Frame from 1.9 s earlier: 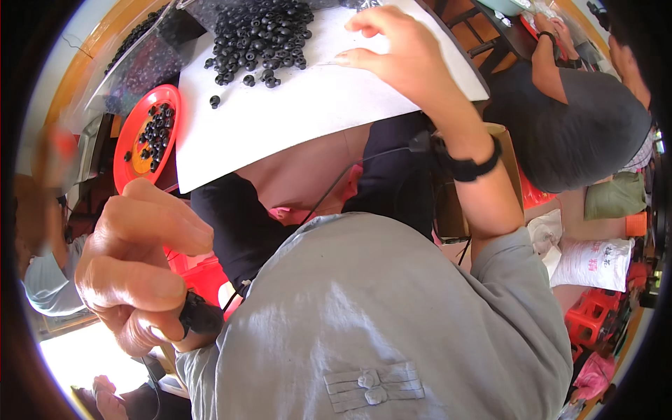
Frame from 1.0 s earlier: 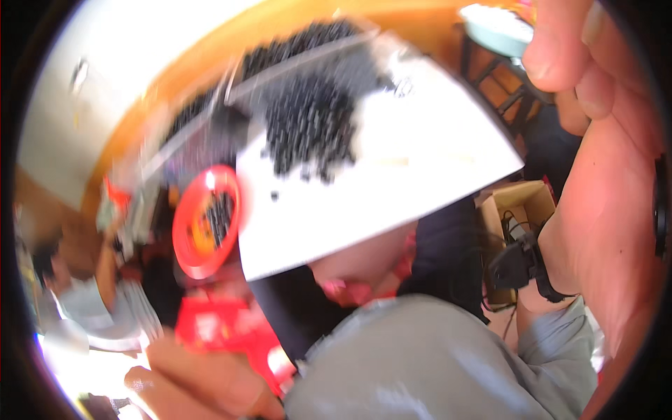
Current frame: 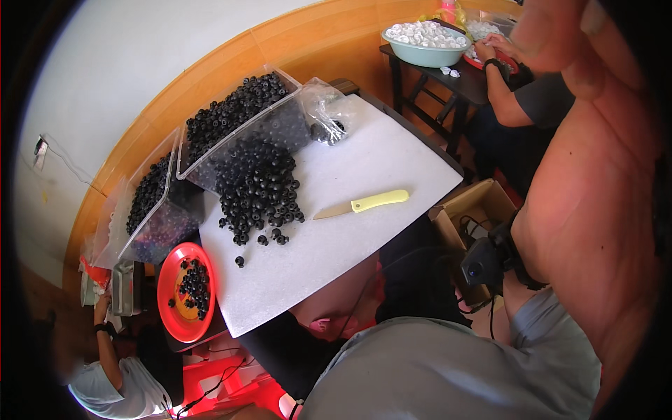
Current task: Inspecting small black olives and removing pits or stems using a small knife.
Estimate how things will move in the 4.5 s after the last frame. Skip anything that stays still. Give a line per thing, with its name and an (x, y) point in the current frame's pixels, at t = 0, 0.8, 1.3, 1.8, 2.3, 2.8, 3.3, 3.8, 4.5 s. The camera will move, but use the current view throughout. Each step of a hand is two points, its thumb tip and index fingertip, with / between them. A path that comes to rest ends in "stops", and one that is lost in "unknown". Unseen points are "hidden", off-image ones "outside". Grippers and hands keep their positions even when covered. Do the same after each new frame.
small knife with yellow handle: (361, 205) (361, 205) (361, 205) (361, 205) (361, 205) (361, 205) (361, 205) (353, 195) (340, 181)
right hand: (519, 122)/outside (522, 148)/outside (529, 164)/outside (536, 193)/(486, 12) (517, 223)/(451, 28) (499, 249)/(410, 72) (366, 204)/(346, 157) (374, 211)/(364, 199) (357, 187)/(354, 174)

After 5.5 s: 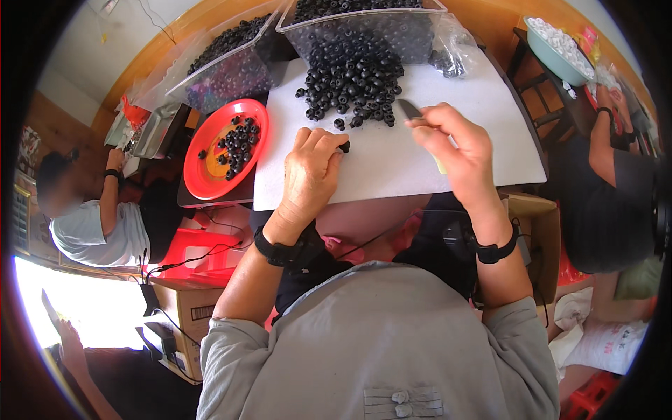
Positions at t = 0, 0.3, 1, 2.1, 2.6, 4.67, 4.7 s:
small knife with yellow handle: (422, 126) (396, 111) (394, 131) (386, 140) (382, 143) stops
left hand: (339, 153)/(345, 137) (347, 143)/(348, 132) (337, 145)/(335, 140) (348, 149)/(361, 132) stops
right hand: (417, 127)/(414, 115) (394, 122)/(395, 111) (391, 130)/(401, 131) (377, 141)/(402, 151) (377, 142)/(401, 151) (384, 142)/(399, 149) (384, 142)/(400, 148)

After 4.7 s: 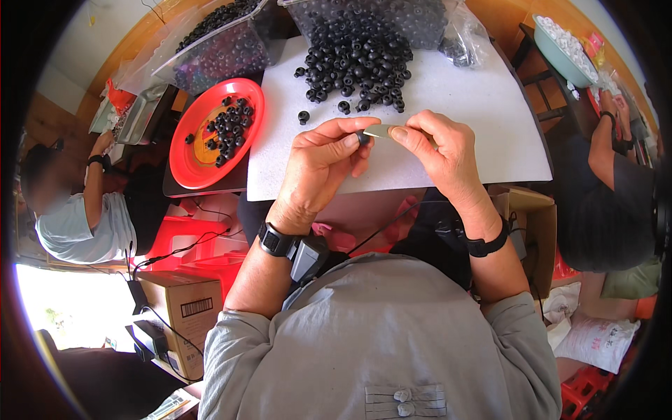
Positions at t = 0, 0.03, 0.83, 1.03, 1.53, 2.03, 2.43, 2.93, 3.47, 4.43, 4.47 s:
small knife with yellow handle: (397, 133) (397, 134) (391, 158) (414, 128) (397, 134) (401, 127) (396, 132) (395, 130) (395, 137) (409, 138) (408, 138)
small black olive: (362, 138) (362, 138) (366, 140) (359, 136) (364, 138) (361, 136) (363, 135) (363, 135) (362, 133) (238, 133) (238, 133)
left hand: (354, 135)/(372, 121) (354, 135)/(372, 121) (356, 135)/(373, 124) (354, 134)/(371, 123) (355, 135)/(372, 122) (352, 134)/(370, 119) (353, 132)/(372, 120) (353, 134)/(370, 120) (354, 132)/(370, 120) (237, 139)/(239, 123) (229, 140)/(229, 124)
right hand: (395, 130)/(409, 137) (395, 130)/(410, 137) (387, 149)/(405, 148) (406, 129)/(416, 136) (394, 130)/(410, 136) (399, 125)/(411, 132) (393, 129)/(408, 138) (392, 128)/(407, 138) (392, 136)/(408, 144) (404, 134)/(417, 138) (403, 135)/(416, 139)

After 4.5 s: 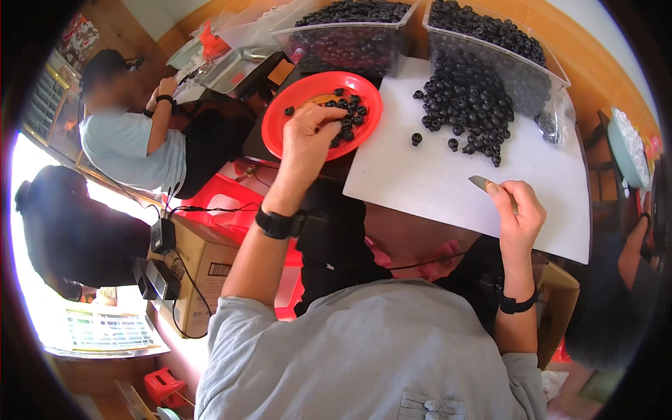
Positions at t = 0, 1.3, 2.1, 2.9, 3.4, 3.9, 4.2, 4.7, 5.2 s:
small knife with yellow handle: (495, 190) (494, 184) (487, 179) (484, 180) (490, 182) (477, 184) (487, 191) stops
small black olive: (417, 139) (435, 158) (465, 174) (464, 173) (465, 172) (459, 172) (396, 130) hidden hidden
left hand: (337, 128)/(343, 114) (429, 165)/(431, 156) (455, 171)/(469, 162) (455, 172)/(470, 163) (456, 170)/(471, 163) (451, 169)/(466, 163) (387, 133)/(397, 119) (439, 144)/(438, 132) (442, 151)/(438, 146)
right hand: (492, 186)/(500, 193) (492, 180)/(499, 191) (485, 176)/(496, 190) (482, 178)/(494, 193) (487, 178)/(494, 187) (475, 183)/(487, 192) (485, 187)/(494, 195) stops

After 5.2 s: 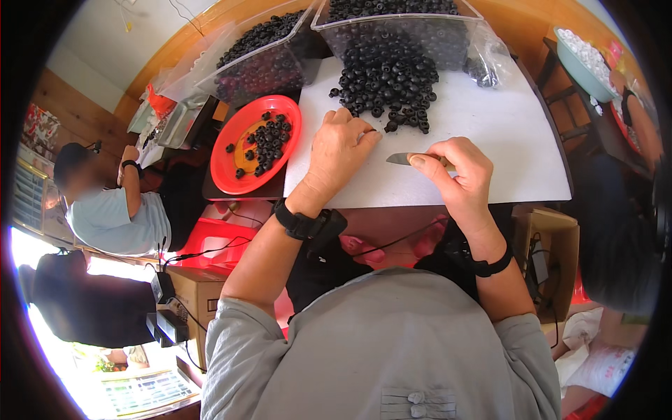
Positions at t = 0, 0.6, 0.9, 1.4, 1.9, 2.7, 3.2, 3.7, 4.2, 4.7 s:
small knife with yellow handle: (418, 160) (418, 161) (420, 161) (419, 165) (417, 167) (415, 135) (414, 136) (410, 141) (408, 142) (401, 161)
small black olive: (372, 131) (376, 133) (369, 141) (358, 139) (363, 136) (372, 128) (367, 136) (370, 138) stops
left hand: (372, 138)/(367, 133) (376, 139)/(375, 128) (378, 142)/(378, 136) (369, 146)/(371, 134) (348, 145)/(353, 134) (376, 133)/(386, 121) (370, 142)/(383, 128) (373, 149)/(386, 131) (373, 149)/(385, 131) (371, 148)/(383, 136)
right hand: (413, 158)/(430, 162) (412, 157)/(429, 163) (412, 158)/(430, 163) (413, 162)/(431, 166) (413, 165)/(430, 170) (410, 134)/(421, 143) (409, 135)/(423, 142) (406, 137)/(423, 147) (404, 140)/(424, 150) (398, 153)/(421, 158)

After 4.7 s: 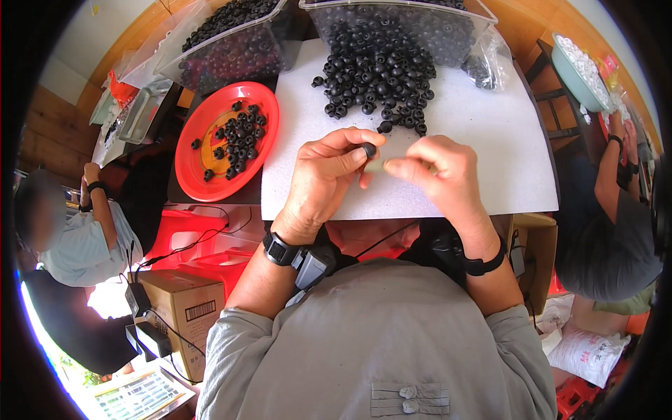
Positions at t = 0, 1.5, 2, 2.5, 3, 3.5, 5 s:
small knife with yellow handle: (395, 166) (414, 149) (425, 143) (421, 146) (416, 147) (444, 130) (426, 140)
small black olive: (369, 150) (260, 122) hidden hidden hidden hidden hidden
left hand: (363, 151)/(377, 137) (259, 132)/(263, 112) (488, 385)/(472, 365) outside unknown
right hand: (393, 158)/(417, 164) (414, 147)/(427, 152) (425, 144)/(432, 148) (422, 143)/(431, 149) (417, 147)/(426, 150) (448, 133)/(451, 142) (426, 139)/(437, 145)

